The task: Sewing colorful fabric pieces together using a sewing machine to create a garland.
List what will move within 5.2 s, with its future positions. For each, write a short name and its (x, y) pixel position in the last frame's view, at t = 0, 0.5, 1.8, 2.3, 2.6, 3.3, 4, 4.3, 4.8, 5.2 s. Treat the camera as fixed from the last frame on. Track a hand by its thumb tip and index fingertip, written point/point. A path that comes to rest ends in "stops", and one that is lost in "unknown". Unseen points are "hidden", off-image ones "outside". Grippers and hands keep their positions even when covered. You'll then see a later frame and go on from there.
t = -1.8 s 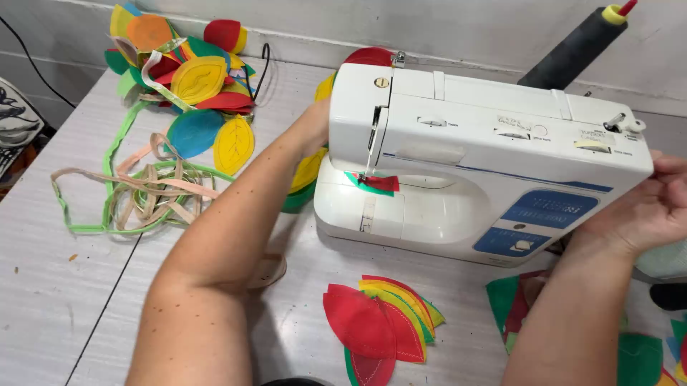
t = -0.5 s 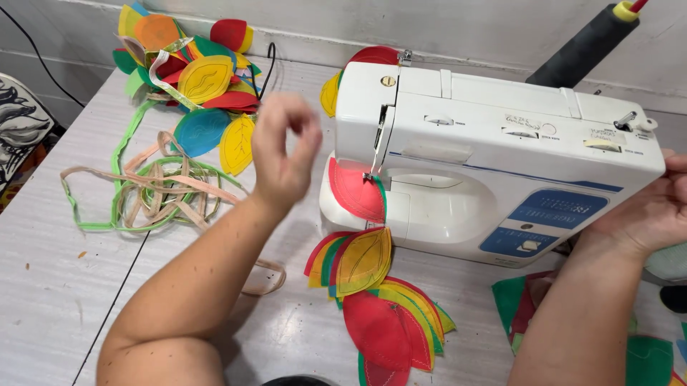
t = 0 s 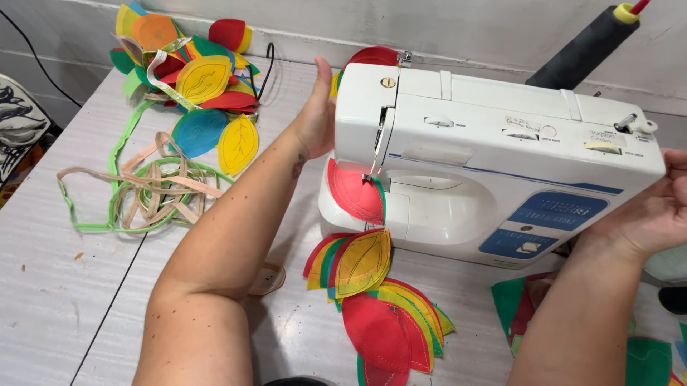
left hand: (316, 60)/(395, 86) (323, 143)/(331, 149) (363, 241)/(355, 206) (365, 241)/(355, 206) (364, 239)/(354, 206) (364, 237)/(355, 204) (365, 237)/(356, 202) (366, 238)/(357, 201) stops
right hand: (683, 180)/(676, 158) outside/(677, 155) (373, 217)/(370, 216) (372, 217)/(369, 215) (373, 216)/(369, 214) (374, 216)/(367, 212) (373, 215)/(367, 208) (374, 215)/(367, 208) (374, 214)/(367, 205) (373, 212)/(369, 202)

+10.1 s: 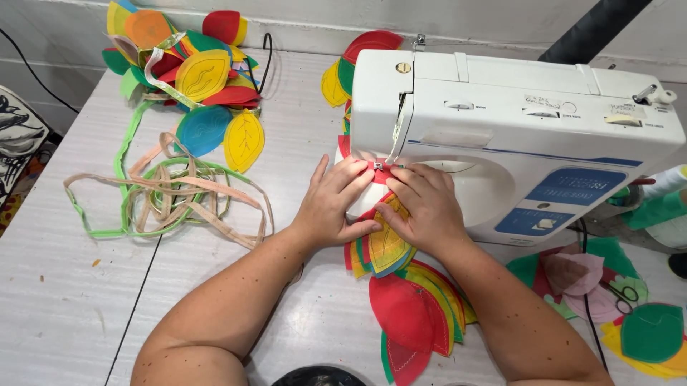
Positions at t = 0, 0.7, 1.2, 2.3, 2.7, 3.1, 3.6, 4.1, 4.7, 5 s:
chain of sewn colorful fabric leaves: (384, 236) (383, 236) (384, 236) (383, 229) (384, 229) (380, 231) (371, 237) (370, 235) (377, 230) (376, 231)
left hand: (383, 229)/(374, 174) (383, 230)/(373, 175) (383, 229)/(374, 175) (315, 74)/(373, 84) (341, 42)/(414, 69) (347, 51)/(410, 70) (352, 52)/(414, 65) (336, 119)/(341, 128) (397, 236)/(381, 186) (397, 240)/(381, 186)
right hand: (378, 205)/(387, 180) (376, 204)/(386, 180) (376, 204)/(386, 180) (380, 205)/(389, 182) (384, 204)/(397, 168) (381, 217)/(387, 205) (380, 222)/(380, 218) (382, 214)/(383, 212) (384, 205)/(385, 198) (385, 205)/(384, 196)

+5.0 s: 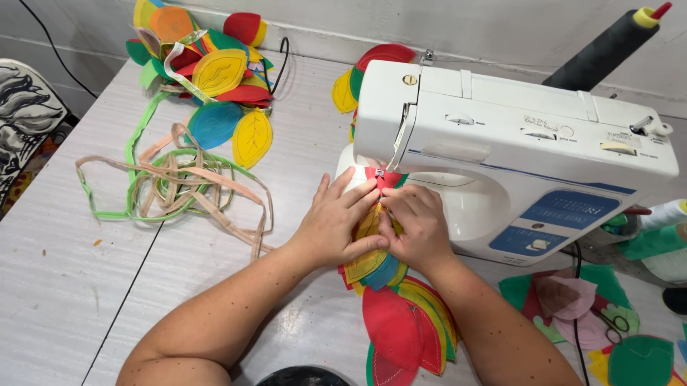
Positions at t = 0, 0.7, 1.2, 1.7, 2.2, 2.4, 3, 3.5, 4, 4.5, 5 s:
left hand: (391, 247)/(380, 193) (390, 249)/(377, 191) (391, 258)/(381, 194) (388, 261)/(380, 197) (388, 258)/(379, 194) (388, 257)/(378, 192) (384, 257)/(374, 191) (386, 257)/(374, 195) (385, 258)/(369, 207) (384, 265)/(373, 219) (384, 267)/(372, 220)
right hand: (382, 212)/(382, 203) (381, 212)/(383, 202) (382, 211)/(382, 202) (384, 212)/(384, 208) (379, 216)/(383, 207) (377, 218)/(379, 205) (372, 223)/(377, 204) (371, 226)/(375, 203) (371, 228)/(373, 203) (376, 218)/(383, 208) (379, 216)/(386, 212)

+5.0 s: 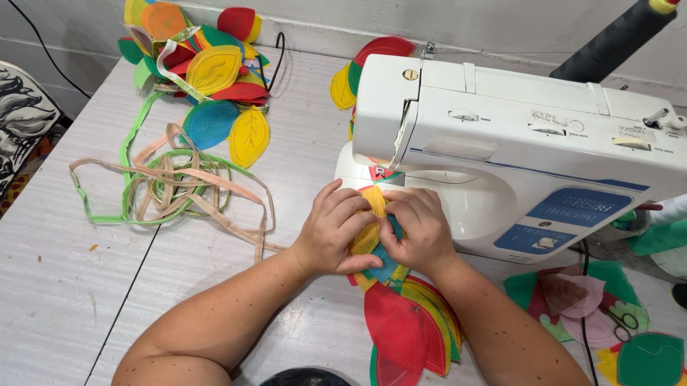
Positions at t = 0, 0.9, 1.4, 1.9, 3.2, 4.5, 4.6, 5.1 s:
chain of sewn colorful fabric leaves: (371, 232) (370, 227) (368, 226) (368, 224) (365, 220) (339, 134) stops
red fabric leaf: (394, 324) (394, 324) (394, 324) (394, 324) (394, 324) (394, 324) (394, 324) (398, 339)
left hand: (385, 269)/(373, 221) (390, 246)/(371, 191) (386, 248)/(372, 192) (387, 248)/(372, 192) (385, 242)/(369, 190) (381, 295)/(366, 247) (374, 311)/(363, 261) (386, 339)/(411, 294)
right hand: (380, 216)/(387, 211) (382, 215)/(389, 212) (379, 219)/(382, 208) (379, 218)/(382, 209) (377, 221)/(381, 209) (380, 222)/(379, 210) (400, 219)/(393, 207) (591, 280)/(573, 250)

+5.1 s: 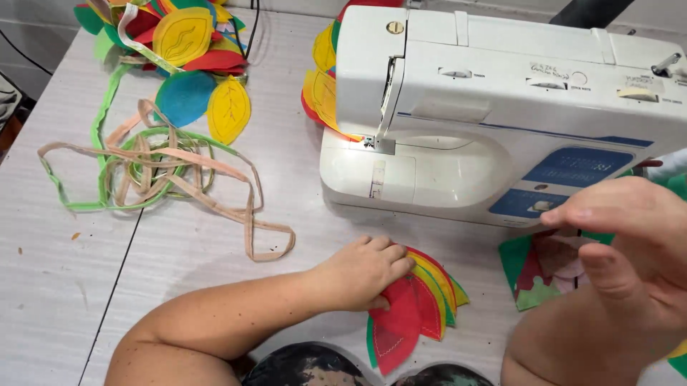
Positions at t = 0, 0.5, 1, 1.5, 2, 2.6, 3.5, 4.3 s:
red fabric leaf: (395, 309) (369, 289) (337, 285) (334, 285) (334, 285) (334, 285) (343, 288) (371, 247)
red and yellow stitched fabric leaves: (429, 306) (400, 280) (382, 266) (390, 233) (395, 237) (402, 240) (466, 228) (440, 254)
left hand: (383, 310)/(407, 264) (356, 268)/(370, 275) (345, 256)/(348, 254) (351, 230)/(363, 229) (359, 227)/(381, 212) (373, 231)/(385, 219) (340, 263)/(347, 258) (370, 238)/(367, 225)
right hand: (592, 245)/(574, 215) (540, 223)/(535, 202) (557, 223)/(548, 198) (530, 217)/(529, 195) (451, 237)/(444, 189) (419, 257)/(397, 213) (487, 224)/(470, 219) (434, 237)/(427, 239)

